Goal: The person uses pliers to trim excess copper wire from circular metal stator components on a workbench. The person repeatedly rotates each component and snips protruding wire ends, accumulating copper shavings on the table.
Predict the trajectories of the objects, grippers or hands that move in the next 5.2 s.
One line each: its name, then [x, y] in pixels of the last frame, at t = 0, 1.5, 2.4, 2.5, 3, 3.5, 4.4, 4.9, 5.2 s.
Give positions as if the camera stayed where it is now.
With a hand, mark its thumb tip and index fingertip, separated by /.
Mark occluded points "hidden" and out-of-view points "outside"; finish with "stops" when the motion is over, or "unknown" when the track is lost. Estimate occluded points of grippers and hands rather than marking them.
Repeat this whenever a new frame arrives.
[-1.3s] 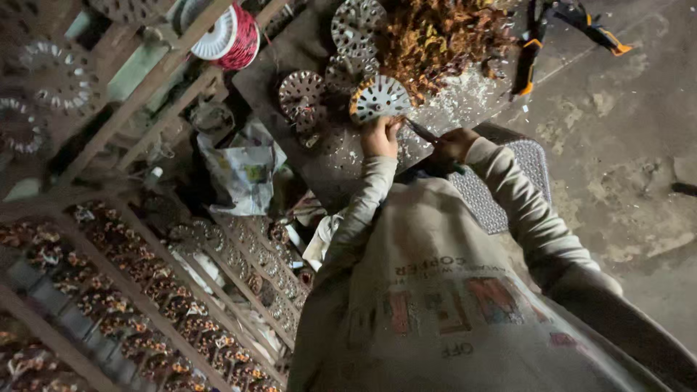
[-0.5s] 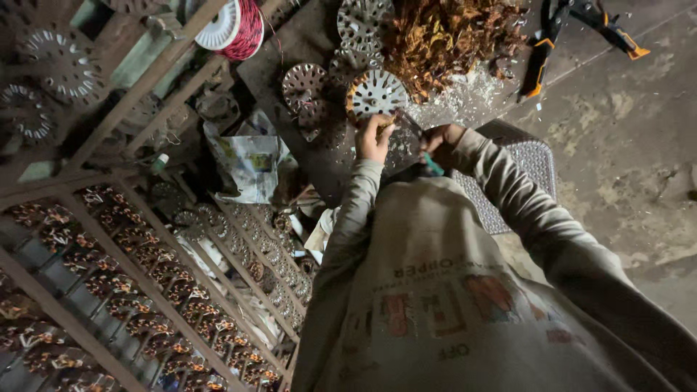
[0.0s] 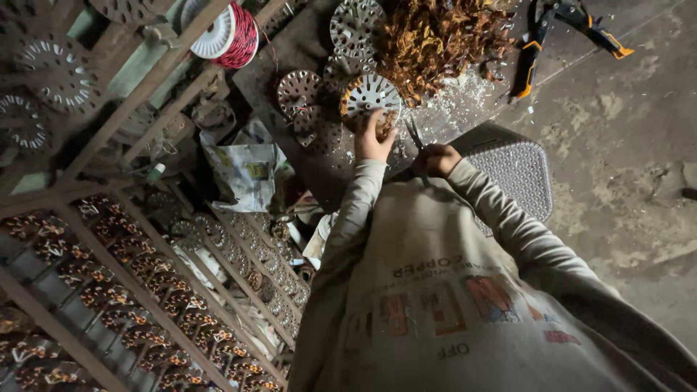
metal snips with teal handles: [419, 147] [419, 147] [414, 137] [416, 141] [413, 150] [431, 136] [402, 134] [404, 147] [414, 146]
left hand: [396, 131]/[383, 114] [387, 125]/[379, 124] [389, 130]/[385, 129] [387, 131]/[384, 129] [381, 126]/[385, 123] [366, 125]/[353, 100] [376, 138]/[370, 135] [363, 125]/[383, 85] [371, 120]/[389, 79]
right hand: [429, 162]/[417, 158] [431, 154]/[422, 161] [426, 155]/[420, 158] [420, 157]/[416, 156] [427, 163]/[426, 159] [427, 168]/[423, 159] [421, 148]/[414, 145] [416, 165]/[423, 166] [426, 165]/[421, 151]

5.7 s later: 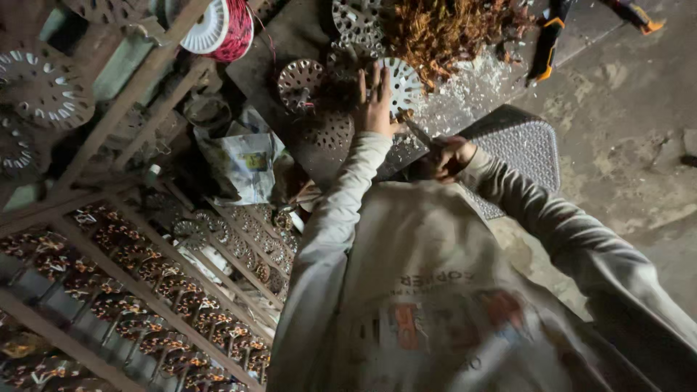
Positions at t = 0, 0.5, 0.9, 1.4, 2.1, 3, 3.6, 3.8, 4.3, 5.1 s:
metal snips with teal handles: [428, 140] [468, 125] [441, 144] [434, 141] [460, 111] [431, 140] [422, 142] [424, 145] [479, 128] [425, 139]
left hand: [407, 129]/[382, 66] [409, 123]/[388, 64] [388, 116]/[387, 67] [410, 128]/[388, 72] [411, 134]/[404, 81] [400, 127]/[413, 76] [404, 133]/[413, 74] [405, 128]/[415, 73] [404, 128]/[413, 76] [398, 112]/[399, 103]
right hand: [434, 161]/[425, 158] [478, 172]/[472, 166] [447, 155]/[442, 151] [439, 153]/[437, 149] [454, 146]/[445, 143] [440, 158]/[435, 156] [431, 156]/[428, 150] [429, 166]/[429, 165] [473, 159]/[465, 148] [434, 160]/[428, 154]

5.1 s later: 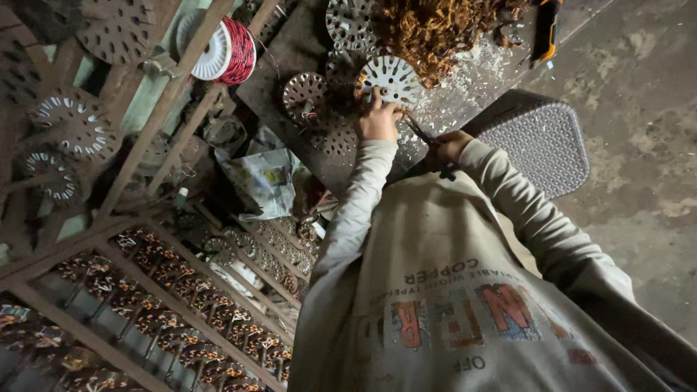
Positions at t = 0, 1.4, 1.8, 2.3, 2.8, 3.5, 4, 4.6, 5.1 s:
silver slotted stator with copper windings: [390, 85] [391, 91] [391, 86] [391, 88] [391, 82] [388, 75] [395, 70] [392, 82] [389, 116]
metal snips with teal handles: [425, 136] [423, 142] [424, 137] [421, 132] [428, 162] [465, 115] [511, 116] [490, 121] [451, 141]
left hand: [395, 114]/[395, 106] [403, 129]/[399, 117] [402, 123]/[397, 116] [400, 125]/[393, 113] [395, 113]/[392, 98] [406, 95]/[407, 93] [429, 93]/[420, 66] [407, 76]/[386, 18] [398, 120]/[367, 109]
right hand: [436, 155]/[430, 151] [434, 158]/[425, 152] [428, 158]/[424, 148] [428, 154]/[427, 142] [436, 179]/[433, 174] [465, 129]/[458, 123] [502, 138]/[497, 128] [495, 140]/[493, 129] [465, 156]/[461, 152]

